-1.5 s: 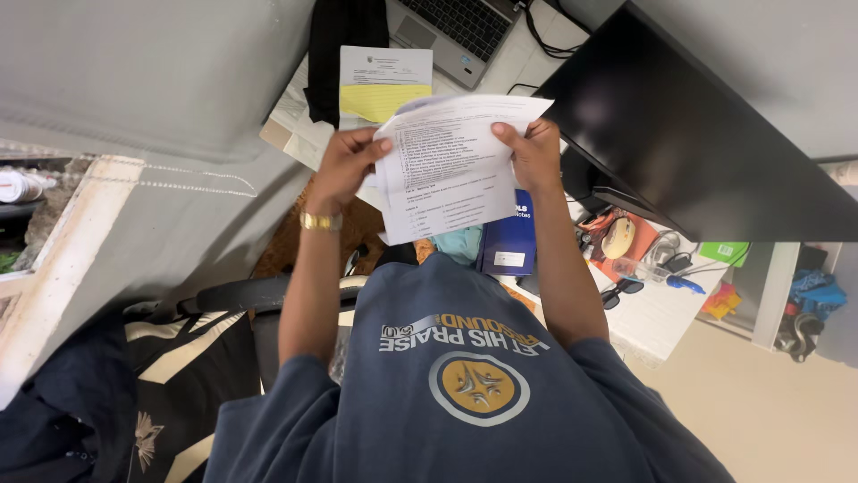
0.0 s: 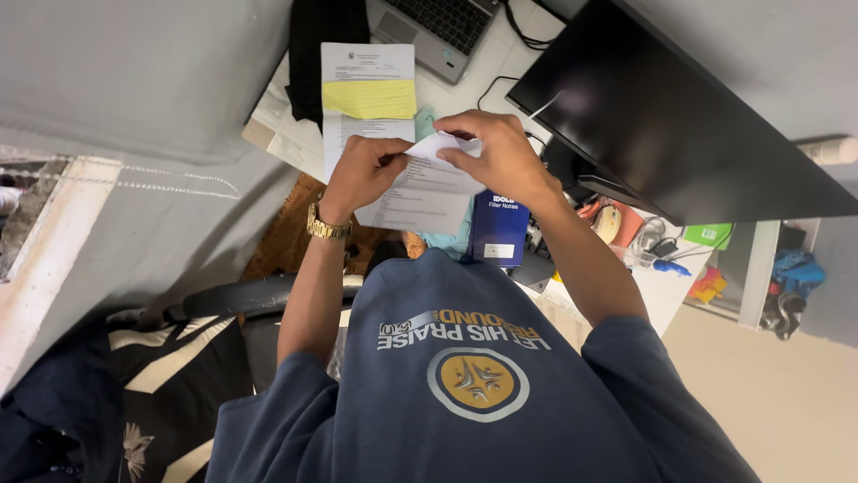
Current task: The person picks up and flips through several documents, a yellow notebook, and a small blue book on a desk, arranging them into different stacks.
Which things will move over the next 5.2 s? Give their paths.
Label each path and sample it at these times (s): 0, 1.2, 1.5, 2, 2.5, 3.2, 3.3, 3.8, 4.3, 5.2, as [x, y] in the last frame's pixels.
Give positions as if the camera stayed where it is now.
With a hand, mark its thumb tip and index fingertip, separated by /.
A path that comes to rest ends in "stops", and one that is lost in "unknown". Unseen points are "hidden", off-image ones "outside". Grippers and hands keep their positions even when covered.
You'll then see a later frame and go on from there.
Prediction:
white printed multi-page document: [422, 188] [384, 133] [370, 124] [366, 122] [358, 121] stops
green notebook with a portrait cover: [708, 235] [708, 235] [708, 235] [708, 235] [708, 235] [708, 235] [708, 235] [708, 235] [708, 235] outside
left hand: [402, 158]/[412, 145] [351, 134]/[326, 120] [337, 136]/[315, 130] [358, 121]/[346, 94] [375, 144]/[357, 104] [390, 127]/[358, 89] [390, 128]/[358, 91] [443, 137]/[430, 113] [669, 294]/[667, 288] [825, 298]/[810, 276]
right hand: [440, 159]/[436, 127] [435, 96]/[437, 107] [405, 68]/[408, 79] [406, 69]/[409, 80] [392, 68]/[406, 76] [459, 185]/[481, 162] [500, 228]/[519, 211] [534, 267]/[538, 256] [752, 273]/[749, 268] [855, 293]/outside

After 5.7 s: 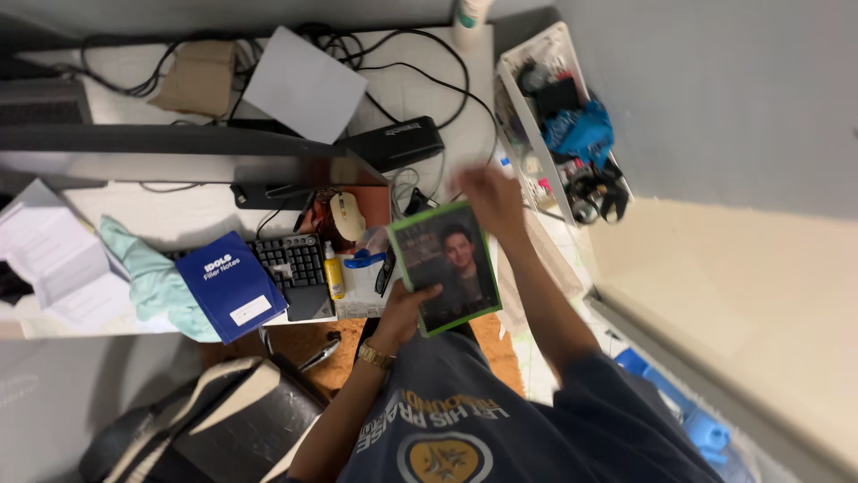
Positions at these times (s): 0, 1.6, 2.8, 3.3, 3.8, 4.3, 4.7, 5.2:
white printed sheet with a centre fold: [304, 85] [219, 279] outside outside outside outside outside outside
green notebook with a portrait cover: [445, 266] [167, 248] [251, 295] stops
left hand: [439, 288]/[438, 271] [167, 289]/[164, 261] outside outside outside/[52, 330] [36, 360]/[50, 343] [39, 281]/outside [56, 273]/[27, 263]
right hand: [454, 187]/[458, 184] [302, 264]/[307, 248] outside [37, 294]/[28, 296] [57, 276]/[77, 269] [78, 314]/[81, 278] [75, 237]/[98, 232] [93, 240]/[106, 218]

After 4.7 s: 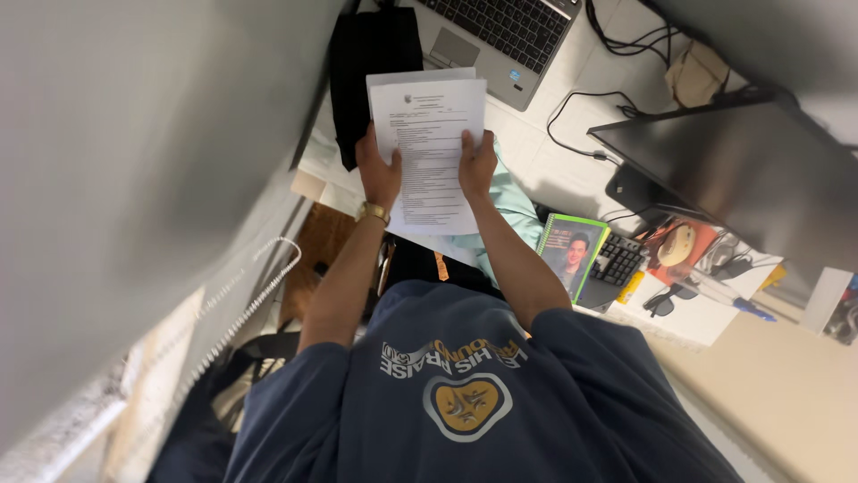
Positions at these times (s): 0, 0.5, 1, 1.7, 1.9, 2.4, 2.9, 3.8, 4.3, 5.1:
white printed sheet with a centre fold: [430, 154] [426, 138] [447, 186] stops
green notebook with a portrait cover: [568, 255] [568, 255] [574, 278] [552, 269] [555, 271] [568, 265] [543, 268] [571, 303] stops
creased yellow handwritten sheet: hidden hidden hidden hidden [574, 272] [646, 287] [616, 268] [616, 280] [613, 290] [679, 295]
left hand: [398, 151]/[374, 122] [400, 148]/[379, 124] [427, 186]/[403, 165] [530, 225]/[536, 223] [544, 231]/[561, 230] [526, 233]/[542, 222] [525, 228]/[532, 212] [610, 284]/[626, 262] [600, 269]/[603, 266] [657, 317]/[673, 283]
right hand: [468, 133]/[476, 136] [451, 135]/[477, 123] [574, 265]/[607, 257] [586, 294]/[581, 272] [603, 292]/[593, 274] [667, 288]/[677, 279] [635, 273]/[641, 265] [598, 297]/[612, 282] [630, 303]/[648, 288] [708, 303]/[700, 280]

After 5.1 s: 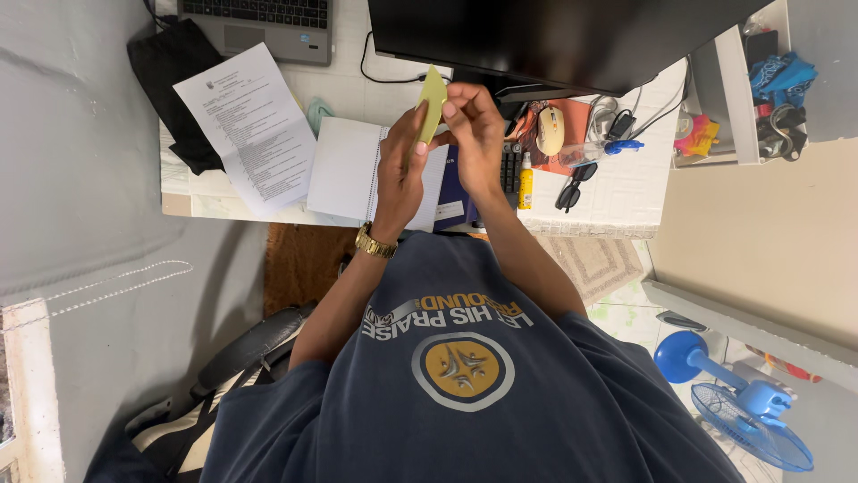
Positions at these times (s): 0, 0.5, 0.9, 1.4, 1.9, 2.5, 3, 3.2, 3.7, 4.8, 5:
creased yellow handwritten sheet: [429, 111] [422, 81] [416, 53] [429, 70] [442, 70] [405, 77] [369, 111] [313, 133] [212, 145] [148, 154] [169, 129]
left hand: [421, 140]/[424, 105] [421, 105]/[423, 67] [420, 86]/[416, 49] [393, 66]/[418, 45] [418, 69]/[421, 36] [361, 53]/[380, 47] [362, 86]/[366, 80] [378, 128]/[401, 126] [360, 153]/[390, 150] [273, 245]/[307, 214] [297, 213]/[320, 202]
right hand: [449, 104]/[445, 92] [443, 64]/[437, 60] [448, 33]/[436, 38] [432, 50]/[459, 9] [455, 64]/[443, 43] [506, 54]/[496, 60] [452, 40]/outside outside outside [250, 88]/[252, 83] [261, 93]/[264, 90]

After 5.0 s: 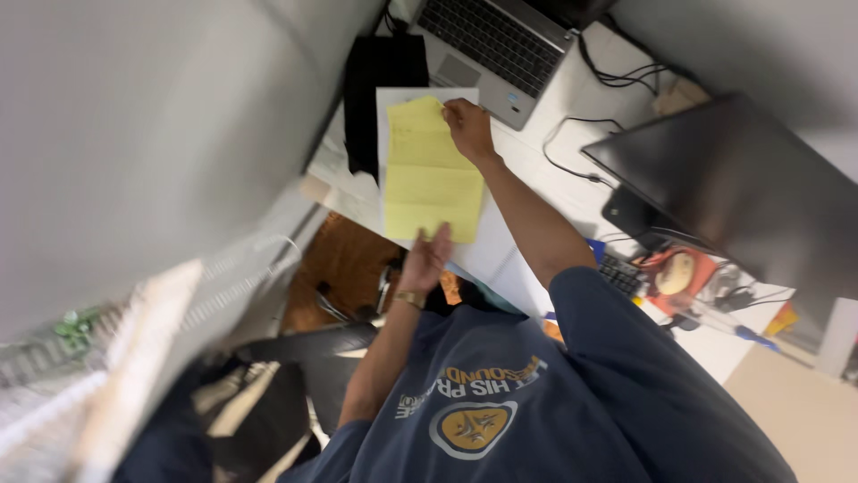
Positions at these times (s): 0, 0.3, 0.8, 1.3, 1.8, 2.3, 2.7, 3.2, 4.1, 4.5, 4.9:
green notebook with a portrait cover: [503, 262] [503, 262] [503, 262] [582, 297] [578, 286] [561, 294] [561, 221] [580, 175] [720, 168] [720, 168] [701, 125]
creased yellow handwritten sheet: [433, 170] [455, 134] [519, 197] [574, 237] [574, 237] [574, 237] [480, 180] [490, 169] [440, 176] stops
blue IDOLS Filler Notes notebook: [594, 252] [594, 252] [594, 252] [594, 252] [594, 252] [594, 252] [594, 252] [594, 252] [573, 267] [529, 195] [534, 189]
left hand: [415, 229]/[439, 226] [436, 222]/[429, 220] [467, 226]/[471, 186] [499, 209]/[503, 193] [546, 256]/[540, 251] [452, 203]/[454, 178] [424, 161]/[438, 142] [432, 139]/[435, 114] [556, 232]/[549, 223] [519, 172]/[508, 155] [529, 165]/[507, 163]
right hand: [446, 111]/[446, 107] [459, 119]/[456, 111] [533, 219]/[557, 194] [590, 259]/[587, 255] [601, 243]/[611, 229] [544, 292]/[546, 287] [542, 241]/[545, 235] [566, 192]/[574, 193] [591, 269]/[598, 263] [549, 194]/[569, 187] [554, 187]/[567, 185]

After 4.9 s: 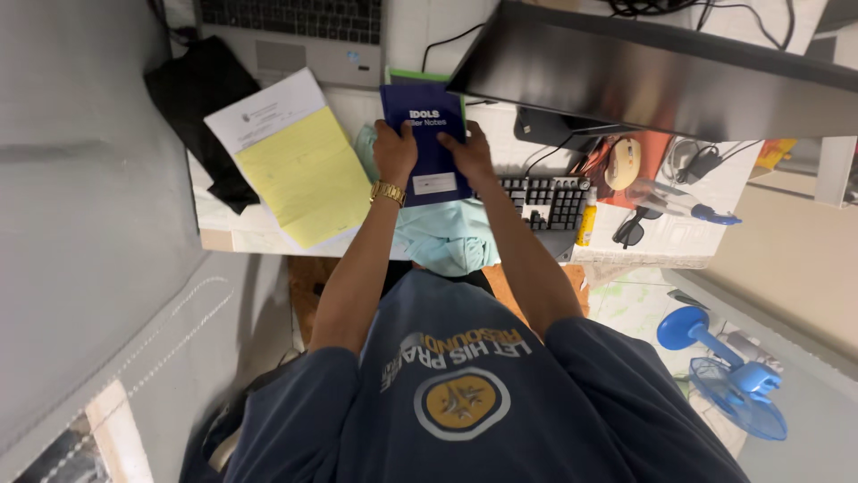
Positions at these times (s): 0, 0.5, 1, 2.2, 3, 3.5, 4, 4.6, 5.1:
white printed sheet with a centre fold: [264, 109] [264, 109] [264, 109] hidden hidden hidden hidden hidden [319, 223]
green notebook with a portrait cover: [424, 81] [405, 224] [411, 184] hidden hidden hidden hidden hidden hidden
creased yellow handwritten sheet: [306, 176] [306, 176] [306, 176] [253, 158] [261, 157] [268, 153] [258, 154] [257, 149] [327, 288]
blue IDOLS Filler Notes notebook: [426, 142] [454, 168] [457, 144] [406, 101] stops
left hand: [408, 122]/[389, 127] [422, 165]/[404, 138] [422, 151]/[409, 130] [217, 131]/[180, 122] [238, 128]/[203, 130] [244, 139]/[219, 140] [226, 130]/[209, 128] [254, 169]/[247, 145] [262, 203]/[261, 225]
right hand: [440, 136]/[458, 124] [458, 167]/[466, 151] [463, 155]/[468, 140] [291, 173]/[277, 122] [302, 187]/[287, 135] [314, 169]/[303, 129] [293, 141]/[310, 104] [309, 147]/[310, 109] [385, 157]/[368, 151]

